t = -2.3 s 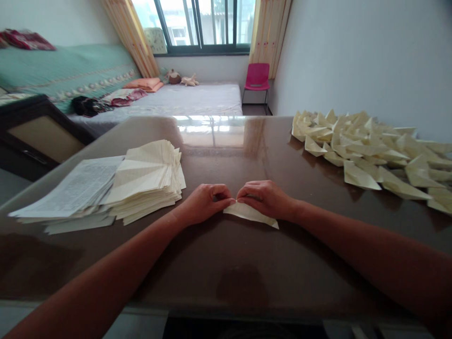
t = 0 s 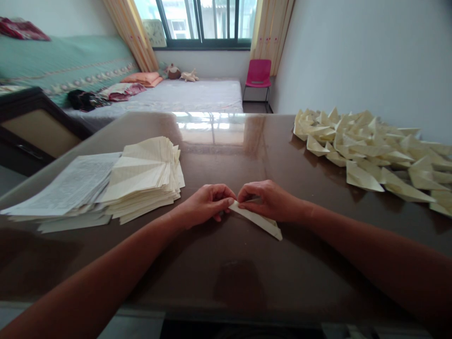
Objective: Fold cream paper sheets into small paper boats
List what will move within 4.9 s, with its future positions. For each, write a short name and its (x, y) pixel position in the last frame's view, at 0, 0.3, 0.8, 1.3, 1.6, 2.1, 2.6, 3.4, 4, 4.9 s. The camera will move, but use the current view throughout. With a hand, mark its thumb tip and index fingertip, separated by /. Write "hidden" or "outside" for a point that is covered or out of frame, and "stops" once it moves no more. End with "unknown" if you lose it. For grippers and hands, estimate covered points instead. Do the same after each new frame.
folded cream paper sheet: (256, 218) (257, 216) (258, 214) (253, 204) (252, 209) (244, 198) (244, 201) (246, 197) stops
left hand: (239, 202)/(236, 204) (236, 200)/(234, 201) (237, 202)/(236, 206) (232, 196)/(228, 201) (236, 199)/(228, 205) (232, 190)/(224, 198) (242, 199)/(236, 193) (237, 194)/(236, 184) (235, 197)/(242, 185) (228, 199)/(234, 189)
right hand: (242, 207)/(241, 205) (242, 204)/(242, 199) (241, 201)/(246, 197) (245, 202)/(241, 190) (245, 207)/(241, 196) (241, 205)/(234, 187) (240, 215)/(234, 194) (248, 198)/(233, 188) (242, 199)/(236, 183) (249, 194)/(242, 178)

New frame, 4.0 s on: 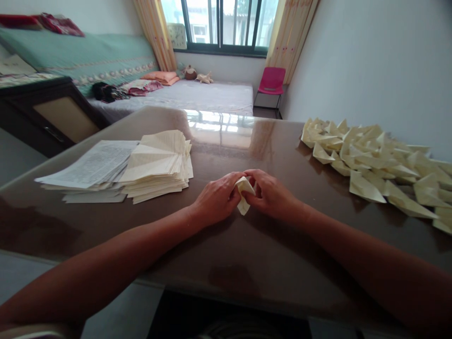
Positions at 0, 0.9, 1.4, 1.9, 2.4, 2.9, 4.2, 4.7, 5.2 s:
folded cream paper sheet: (244, 193) (246, 192) (245, 194) (239, 180) (244, 190) (245, 190) (238, 187) stops
left hand: (239, 191)/(247, 181) (232, 193)/(239, 185) (244, 190)/(242, 177) (244, 185)/(236, 166) (233, 195)/(237, 192) (237, 197)/(238, 195) (232, 188)/(237, 188) (230, 185)/(235, 184) (230, 186)/(241, 181)
right hand: (245, 194)/(241, 179) (252, 191)/(247, 175) (246, 188)/(244, 180) (247, 187)/(241, 179) (252, 197)/(243, 178) (260, 183)/(256, 184) (247, 188)/(252, 182) (247, 184)/(248, 177) (248, 189)/(242, 184)

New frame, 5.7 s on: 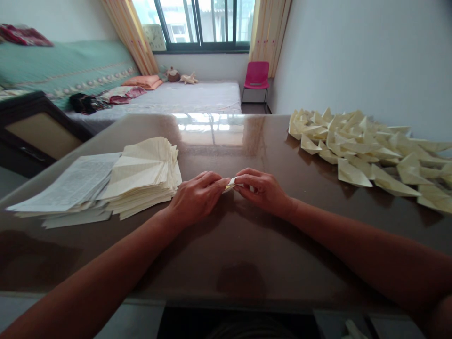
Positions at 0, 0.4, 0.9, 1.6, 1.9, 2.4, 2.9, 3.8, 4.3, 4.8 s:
folded cream paper sheet: (230, 185) (231, 186) (235, 185) (233, 185) (233, 186) (217, 181) (231, 178) (234, 188) (233, 187) (227, 181)
left hand: (222, 191)/(231, 183) (222, 192)/(232, 185) (227, 192)/(235, 182) (227, 190)/(231, 186) (224, 188)/(230, 186) (227, 195)/(234, 190) (217, 185)/(226, 179) (226, 197)/(229, 195) (224, 197)/(225, 195) (225, 181)/(226, 165)
right hand: (237, 190)/(233, 187) (236, 188)/(234, 190) (237, 185)/(241, 190) (239, 189)/(240, 188) (241, 191)/(235, 189) (241, 194)/(237, 193) (250, 188)/(247, 189) (251, 197)/(253, 197) (242, 194)/(246, 191) (233, 188)/(229, 186)

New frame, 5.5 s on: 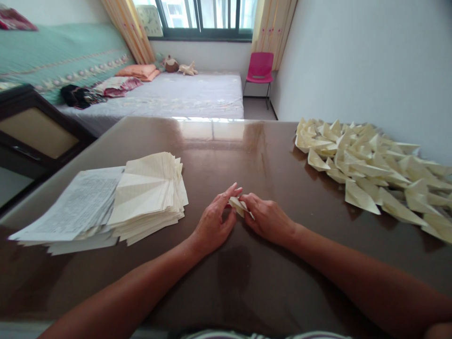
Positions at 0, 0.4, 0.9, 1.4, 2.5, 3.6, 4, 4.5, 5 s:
folded cream paper sheet: (238, 206) (242, 215) (244, 217) (246, 218) (246, 220) (247, 217) (246, 217) (244, 206) (245, 207)
left hand: (236, 211)/(238, 185) (234, 215)/(241, 191) (231, 218)/(239, 205) (235, 219)/(241, 218) (237, 234)/(249, 226) (236, 225)/(244, 220) (237, 222)/(237, 219) (236, 213)/(240, 210) (236, 197)/(238, 195)
right hand: (246, 213)/(239, 205) (247, 217)/(241, 202) (254, 215)/(250, 210) (254, 216)/(252, 217) (249, 218)/(240, 204) (260, 239)/(249, 215) (253, 231)/(252, 218) (254, 210)/(252, 209) (255, 201)/(252, 197)

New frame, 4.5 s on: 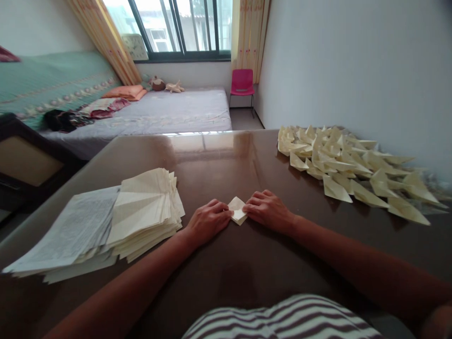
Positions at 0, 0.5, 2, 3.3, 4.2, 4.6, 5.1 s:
left hand: (230, 218)/(234, 215) (230, 204)/(231, 201) (231, 210)/(240, 201) (233, 216)/(238, 212) (229, 209)/(236, 206) (234, 213)/(239, 210) (232, 209)/(238, 205)
right hand: (246, 213)/(244, 213) (247, 205)/(243, 202) (245, 203)/(244, 204) (246, 207)/(251, 206) (245, 213)/(241, 203) (248, 207)/(246, 208) (248, 205)/(245, 207)

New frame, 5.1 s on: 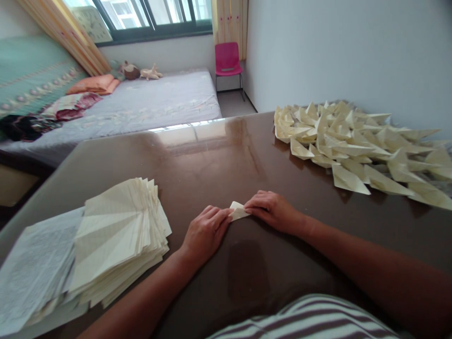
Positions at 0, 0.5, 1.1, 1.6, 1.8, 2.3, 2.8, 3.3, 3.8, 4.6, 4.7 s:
folded cream paper sheet: (238, 211) (238, 211) (235, 210) (237, 212) (237, 211) (239, 213) (238, 220) (236, 219) (241, 215) (238, 223) (238, 224)
left hand: (229, 219)/(235, 213) (228, 214)/(233, 202) (231, 229)/(236, 218) (226, 232)/(233, 220) (227, 230)/(232, 221) (227, 223)/(229, 220) (229, 222)/(233, 215) (228, 221)/(232, 218) (231, 222)/(234, 206) (234, 224)/(240, 214) (234, 224)/(240, 213)
right hand: (247, 212)/(244, 213) (243, 205)/(245, 206) (248, 220)/(237, 210) (260, 227)/(245, 215) (256, 222)/(245, 216) (244, 216)/(236, 198) (243, 223)/(235, 206) (240, 238)/(233, 200) (245, 208)/(246, 202) (240, 230)/(239, 213) (240, 229)/(239, 213)

